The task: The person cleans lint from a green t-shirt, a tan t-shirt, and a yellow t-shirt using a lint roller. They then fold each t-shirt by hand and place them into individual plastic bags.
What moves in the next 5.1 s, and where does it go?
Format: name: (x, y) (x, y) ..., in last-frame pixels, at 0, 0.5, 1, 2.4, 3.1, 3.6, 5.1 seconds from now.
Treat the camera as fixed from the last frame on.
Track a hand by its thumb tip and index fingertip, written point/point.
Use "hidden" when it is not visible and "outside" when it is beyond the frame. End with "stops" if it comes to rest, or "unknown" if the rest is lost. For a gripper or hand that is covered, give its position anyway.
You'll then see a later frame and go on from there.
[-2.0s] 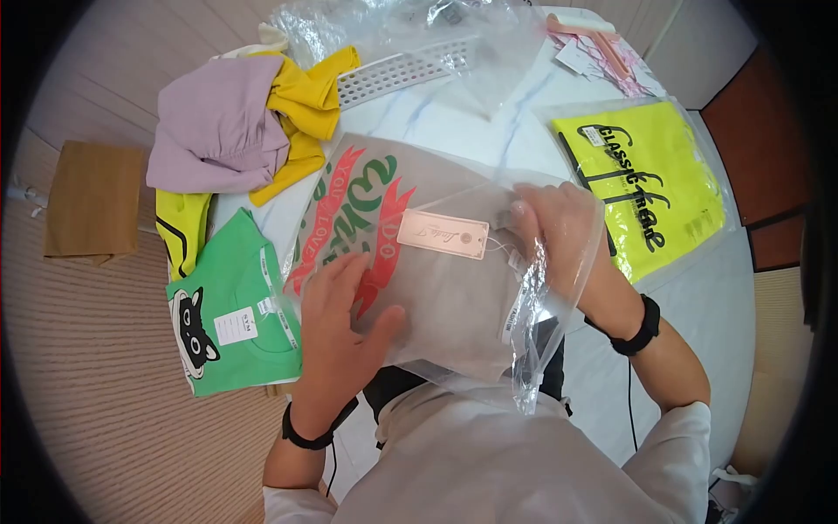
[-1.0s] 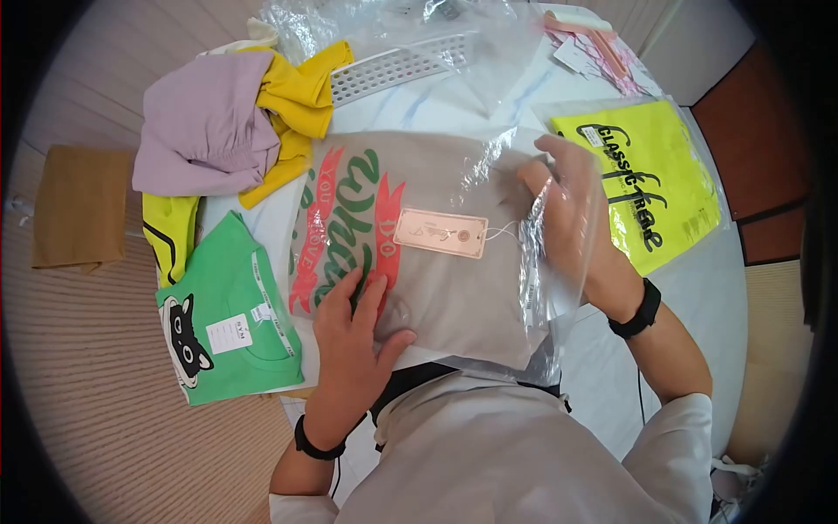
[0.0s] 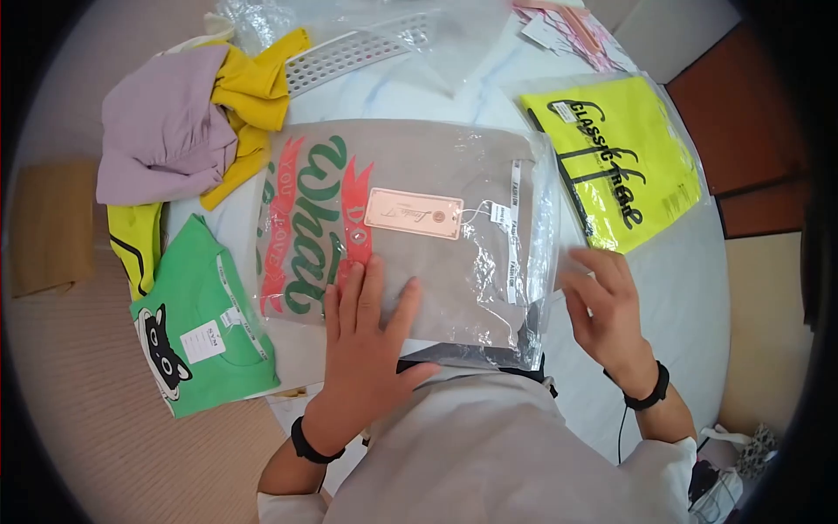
tan printed t-shirt in clear plastic bag: (406, 238) (416, 244) (628, 155) (635, 141) (641, 149) (631, 160) (639, 167)
neon yellow t-shirt in clear plastic bag: (613, 160) (613, 160) (613, 160) (613, 160) (613, 160) (682, 217) (705, 154)
left hand: (433, 360)/(414, 287) (427, 368)/(426, 311) (478, 351)/(466, 281) (604, 153)/(596, 164) (622, 177)/(618, 197) (585, 166)/(597, 182) (596, 162)/(583, 149)
right hand: (564, 298)/(565, 277) (519, 308)/(510, 314) (734, 149)/(713, 130) (646, 270)/(628, 270) (654, 215)/(643, 224) (631, 236)/(635, 231) (670, 230)/(660, 232)

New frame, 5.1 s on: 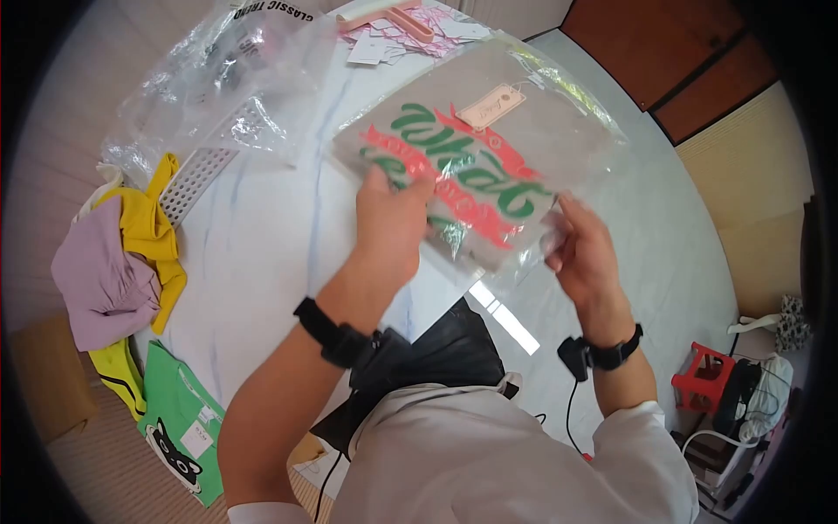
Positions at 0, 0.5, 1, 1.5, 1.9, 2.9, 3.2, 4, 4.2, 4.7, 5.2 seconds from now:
tan printed t-shirt in clear plastic bag: (478, 151) (469, 150) (463, 129) stops
green cat-print t-shirt: (181, 422) (181, 422) (181, 422) (181, 422) (209, 414) (220, 385) (252, 337) (273, 341) (276, 342) (246, 342) (258, 350)
neon yellow t-shirt in clear plastic bag: (563, 89) (561, 141) (557, 187) stops
left hand: (431, 170)/(417, 160) (444, 219)/(396, 187) (214, 431)/(171, 415) (219, 436)/(176, 430) (176, 466)/(178, 470) (220, 452)/(213, 442) (261, 422)/(248, 410) (241, 414)/(194, 383) (317, 431)/(305, 403) (323, 405)/(281, 361) (319, 409)/(286, 376)
right hand: (559, 193)/(549, 200) (575, 203)/(570, 196) (449, 337)/(468, 341) (401, 327)/(420, 338) (376, 337)/(394, 345) (346, 360)/(366, 366) (355, 343)/(373, 350) (274, 262)/(245, 231) (269, 271)/(253, 243) (253, 310)/(225, 312) (316, 393)/(283, 375)

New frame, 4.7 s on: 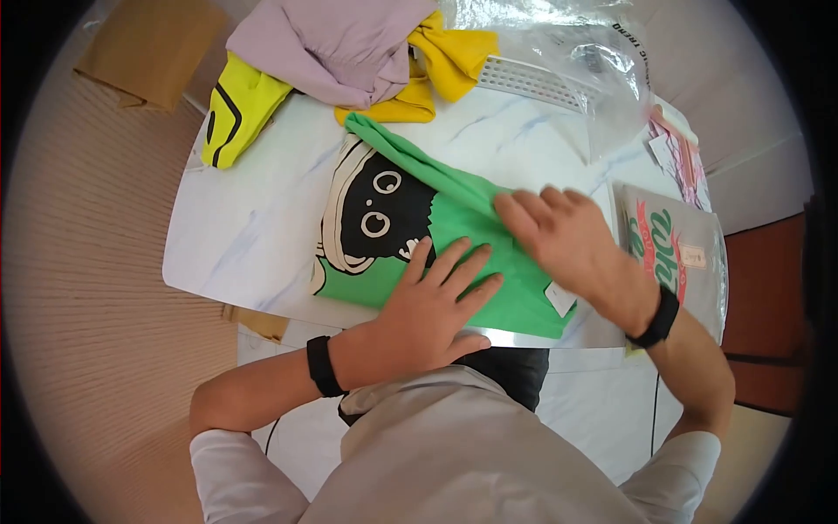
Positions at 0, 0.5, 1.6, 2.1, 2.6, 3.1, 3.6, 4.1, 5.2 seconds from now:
green cat-print t-shirt: (439, 229) (437, 244) (462, 235) (497, 265) (523, 272) (526, 273) (525, 274) (528, 275) (480, 288)
clear plastic bag printed CLASSIC TREND: (589, 72) (589, 72) (589, 72) (589, 72) (607, 75) (604, 37) outside (362, 200) (346, 181)
left hand: (480, 341)/(497, 281) (466, 341)/(472, 293) (455, 266)/(451, 252) (536, 185)/(538, 171) (570, 87)/(584, 78) outside unknown
right hand: (524, 229)/(508, 205) (492, 329)/(490, 293) (498, 289)/(494, 264) (551, 298)/(538, 280) (572, 323)/(562, 301) (575, 325)/(572, 304) (572, 323)/(567, 301) (567, 311)/(553, 297) (563, 333)/(531, 272)

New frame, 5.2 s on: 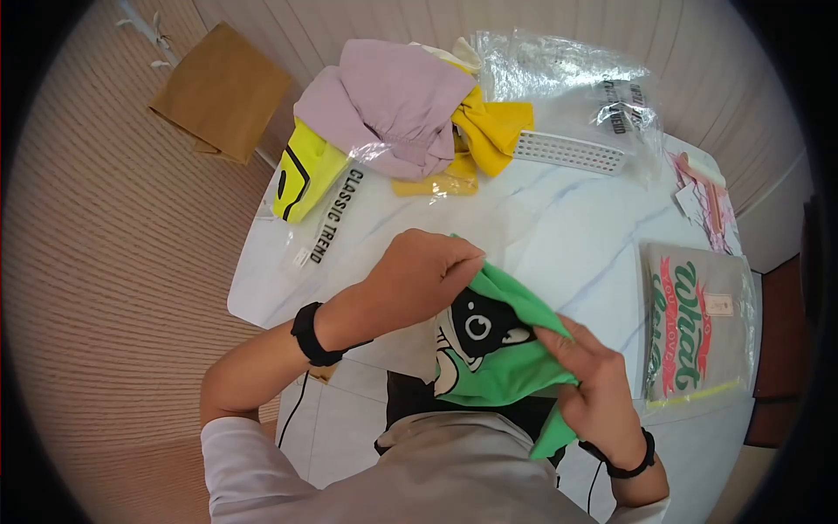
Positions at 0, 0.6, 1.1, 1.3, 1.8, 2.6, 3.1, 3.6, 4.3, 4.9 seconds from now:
green cat-print t-shirt: (508, 343) (534, 318) (497, 306) (486, 288) (497, 288) (476, 283) (521, 271) (453, 284) (475, 287) (462, 285)
clear plastic bag printed CLASSIC TREND: (399, 249) (419, 245) (451, 243) (457, 244) (467, 239) (480, 260) (515, 262) (488, 295) (481, 294) (474, 289)
left hand: (477, 261)/(480, 255) (515, 271)/(510, 272) (559, 294)/(562, 291) (583, 313)/(590, 302) (478, 346)/(484, 303) (493, 359)/(497, 322) (522, 388)/(524, 350) (514, 396)/(534, 357) (498, 397)/(517, 357) (506, 402)/(525, 372)
right hand: (571, 382)/(542, 329) (570, 315)/(563, 273) (525, 339)/(513, 309) (527, 319)/(519, 297) (533, 316)/(526, 285) (508, 327)/(501, 295) (514, 304)/(511, 296) (491, 335)/(472, 300) (541, 290)/(536, 264) (475, 378)/(457, 329)

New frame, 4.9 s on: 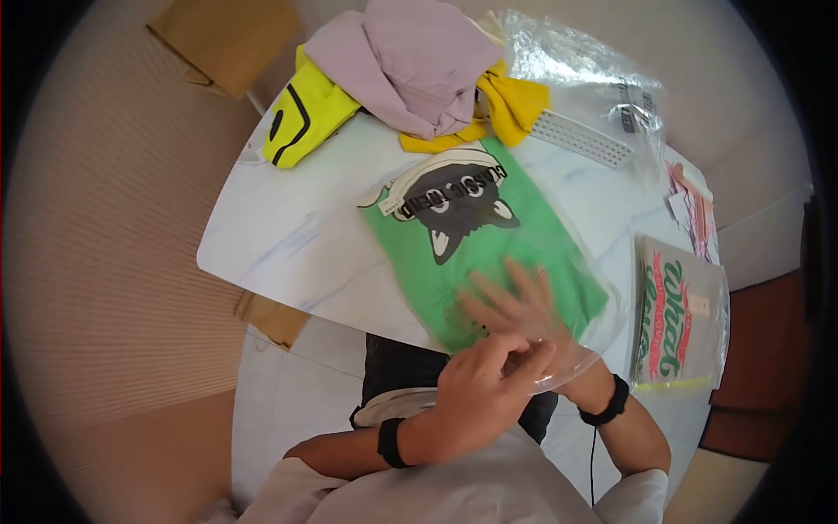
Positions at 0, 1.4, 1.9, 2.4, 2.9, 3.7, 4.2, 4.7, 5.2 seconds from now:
green cat-print t-shirt: (484, 249) (536, 260) (537, 264) (532, 263) (536, 268) (521, 262) (521, 262) (514, 263) (514, 264)
clear plastic bag printed CLASSIC TREND: (487, 255) (540, 268) (541, 269) (537, 269) (539, 274) (526, 269) (524, 269) (518, 266) (516, 265)
left hand: (524, 374)/(552, 342) (541, 381)/(544, 381) (540, 379)/(543, 380) (544, 394)/(553, 388) (545, 360)/(553, 332) (496, 338)/(504, 278) (503, 357)/(511, 300) (435, 189)/(419, 165) (437, 188)/(429, 191)
right hand: (486, 349)/(473, 295) (557, 387)/(577, 380) (601, 355)/(603, 352) (583, 353)/(582, 348) (564, 362)/(590, 316) (580, 315)/(599, 274) (593, 287)/(609, 250) (622, 327)/(620, 321) (608, 311)/(602, 302)

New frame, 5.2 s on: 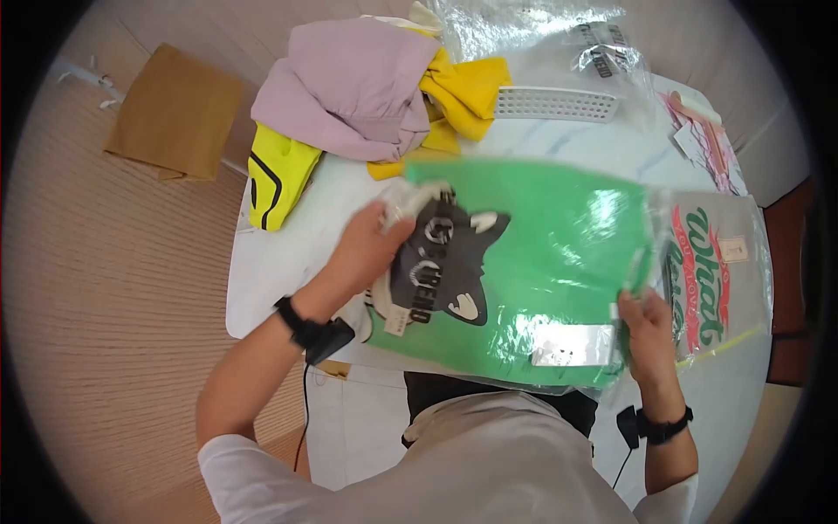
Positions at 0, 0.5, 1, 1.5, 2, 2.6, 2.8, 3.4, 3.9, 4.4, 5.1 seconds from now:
green cat-print t-shirt: (508, 272) (521, 266) (519, 266) (535, 275) (723, 251) (711, 278) (714, 277) (686, 291) (501, 277) (482, 272) (507, 268)
clear plastic bag printed CLASSIC TREND: (511, 272) (524, 266) (524, 266) (539, 277) (724, 252) (712, 279) (714, 277) (686, 291) (504, 276) (485, 270) (510, 268)
left hand: (410, 215)/(406, 218) (423, 166)/(419, 161) (422, 318)/(405, 301) (409, 310)/(412, 302) (654, 264)/(650, 227) (688, 301)/(658, 251) (698, 282)/(659, 250) (655, 277)/(631, 253) (423, 273)/(419, 253) (405, 266)/(398, 245) (416, 262)/(406, 239)

